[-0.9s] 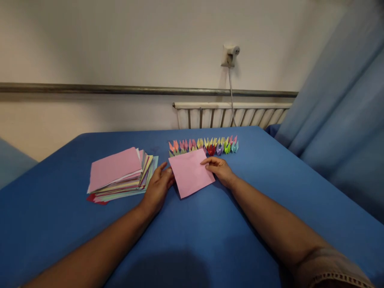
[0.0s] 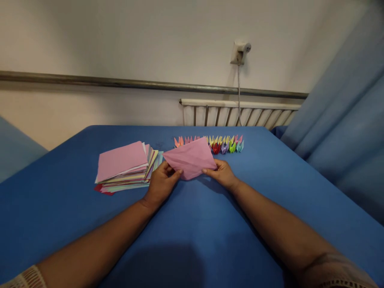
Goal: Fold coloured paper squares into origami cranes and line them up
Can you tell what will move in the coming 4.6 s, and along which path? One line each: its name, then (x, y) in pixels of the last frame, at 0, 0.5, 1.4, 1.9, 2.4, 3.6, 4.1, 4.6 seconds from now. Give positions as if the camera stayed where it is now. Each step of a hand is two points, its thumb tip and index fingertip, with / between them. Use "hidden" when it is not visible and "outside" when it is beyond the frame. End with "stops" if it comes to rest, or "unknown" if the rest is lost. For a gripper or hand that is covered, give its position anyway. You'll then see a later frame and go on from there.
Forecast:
pink paper square: (191, 158) (199, 182) (202, 173) (204, 172) (201, 171) (199, 175) stops
left hand: (185, 171)/(180, 160) (185, 185)/(191, 182) (188, 176)/(189, 168) (197, 192)/(204, 185) (191, 180)/(193, 171) (191, 178)/(191, 177) (191, 178)/(191, 177) (191, 176)/(190, 175)
right hand: (203, 170)/(201, 166) (216, 188)/(206, 178) (218, 183)/(222, 183) (209, 181)/(215, 177) (209, 180)/(212, 177) (208, 177)/(210, 184) (208, 178)/(208, 185) (208, 176)/(210, 180)

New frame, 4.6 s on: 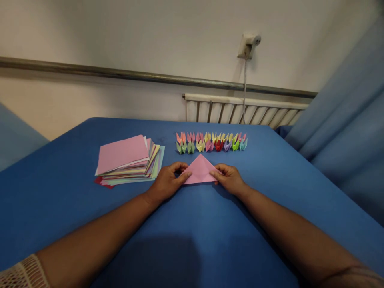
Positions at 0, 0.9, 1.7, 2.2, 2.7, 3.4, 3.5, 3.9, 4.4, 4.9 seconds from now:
pink paper square: (200, 170) (206, 163) (208, 162) (206, 164) (206, 161) (205, 171) (207, 170) (206, 172) (209, 168) (208, 169)
left hand: (192, 172)/(191, 171) (196, 168)/(199, 158) (212, 194)/(207, 169) (210, 195)/(205, 172) (209, 189)/(207, 170) (217, 210)/(219, 183) (217, 210)/(222, 183) (207, 198)/(206, 172) (196, 176)/(193, 172) (198, 177)/(194, 179)
right hand: (210, 173)/(212, 177) (207, 183)/(201, 171) (207, 183)/(200, 172) (229, 172)/(229, 173) (218, 171)/(217, 164) (212, 177)/(212, 163) (202, 187)/(204, 170) (199, 190)/(205, 171) (204, 189)/(199, 177) (213, 171)/(219, 155)

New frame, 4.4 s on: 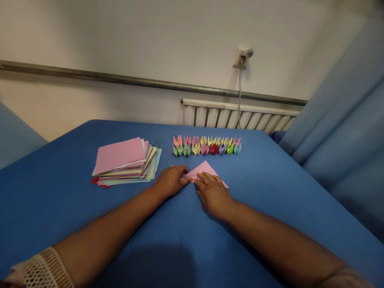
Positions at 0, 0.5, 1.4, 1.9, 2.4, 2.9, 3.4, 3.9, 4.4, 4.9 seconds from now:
pink paper square: (204, 171) (203, 171) (198, 170) (199, 170) (199, 170) (196, 175) (193, 172) (191, 169) stops
left hand: (191, 179)/(189, 175) (193, 180)/(189, 182) (193, 169)/(192, 169) (193, 169)/(191, 173) (194, 169)/(192, 173) (194, 168)/(193, 171) (190, 163)/(187, 166) (187, 160)/(185, 162) (188, 162)/(186, 164) (188, 163)/(185, 166)
right hand: (198, 191)/(194, 180) (208, 173)/(215, 159) (205, 174)/(209, 175) (208, 169)/(209, 175) (209, 170)/(210, 174) (206, 175)/(208, 177) (208, 170)/(212, 174) (211, 165)/(216, 170) (211, 166)/(215, 171) (210, 169)/(213, 171)

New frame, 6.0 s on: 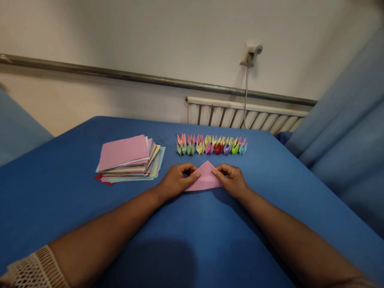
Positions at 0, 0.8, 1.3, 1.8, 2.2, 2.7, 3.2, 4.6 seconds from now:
pink paper square: (206, 178) (207, 170) (210, 173) (213, 174) (211, 173) (205, 174) (203, 174) (206, 172)
left hand: (201, 174)/(199, 178) (192, 169)/(191, 171) (210, 198)/(213, 179) (210, 197)/(217, 181) (210, 198)/(216, 182) (201, 202)/(207, 182) (194, 183)/(193, 169) (202, 207)/(203, 182)
right hand: (213, 172)/(215, 177) (216, 167)/(217, 171) (217, 170)/(218, 169) (210, 202)/(216, 182) (215, 191)/(215, 178) (210, 169)/(210, 173) (209, 172)/(208, 173) (211, 178)/(215, 163)

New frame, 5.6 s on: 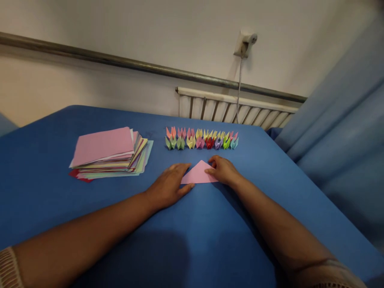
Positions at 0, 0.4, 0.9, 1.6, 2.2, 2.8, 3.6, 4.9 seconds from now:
pink paper square: (200, 174) (194, 165) (199, 174) (191, 169) (191, 167) (191, 164) (196, 173) (188, 163)
left hand: (194, 185)/(194, 167) (191, 180)/(191, 158) (188, 192)/(195, 191) (181, 180)/(186, 175) (182, 174)/(182, 163) (184, 165)/(183, 164) (188, 172)/(189, 175) (175, 164)/(175, 162)
right hand: (207, 171)/(209, 162) (207, 160)/(205, 160) (209, 163)/(209, 165) (202, 182)/(200, 177) (199, 174)/(206, 163) (198, 171)/(202, 171) (196, 169)/(201, 173) (190, 182)/(185, 170)

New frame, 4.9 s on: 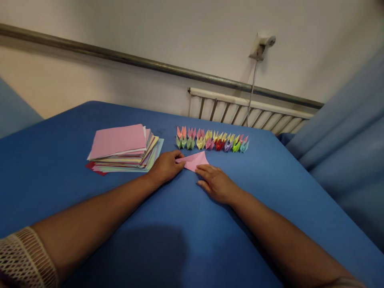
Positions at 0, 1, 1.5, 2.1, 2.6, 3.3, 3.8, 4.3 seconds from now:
left hand: (184, 162)/(184, 160) (188, 184)/(177, 163) (194, 193)/(191, 169) (193, 191)/(191, 170) (194, 189)/(193, 166) (192, 194)/(194, 173) (190, 183)/(187, 160) (193, 192)/(195, 170)
right hand: (199, 181)/(194, 169) (196, 186)/(192, 172) (208, 183)/(205, 178) (197, 186)/(194, 174) (200, 181)/(195, 175) (200, 182)/(196, 169) (202, 182)/(197, 176) (226, 180)/(229, 185)

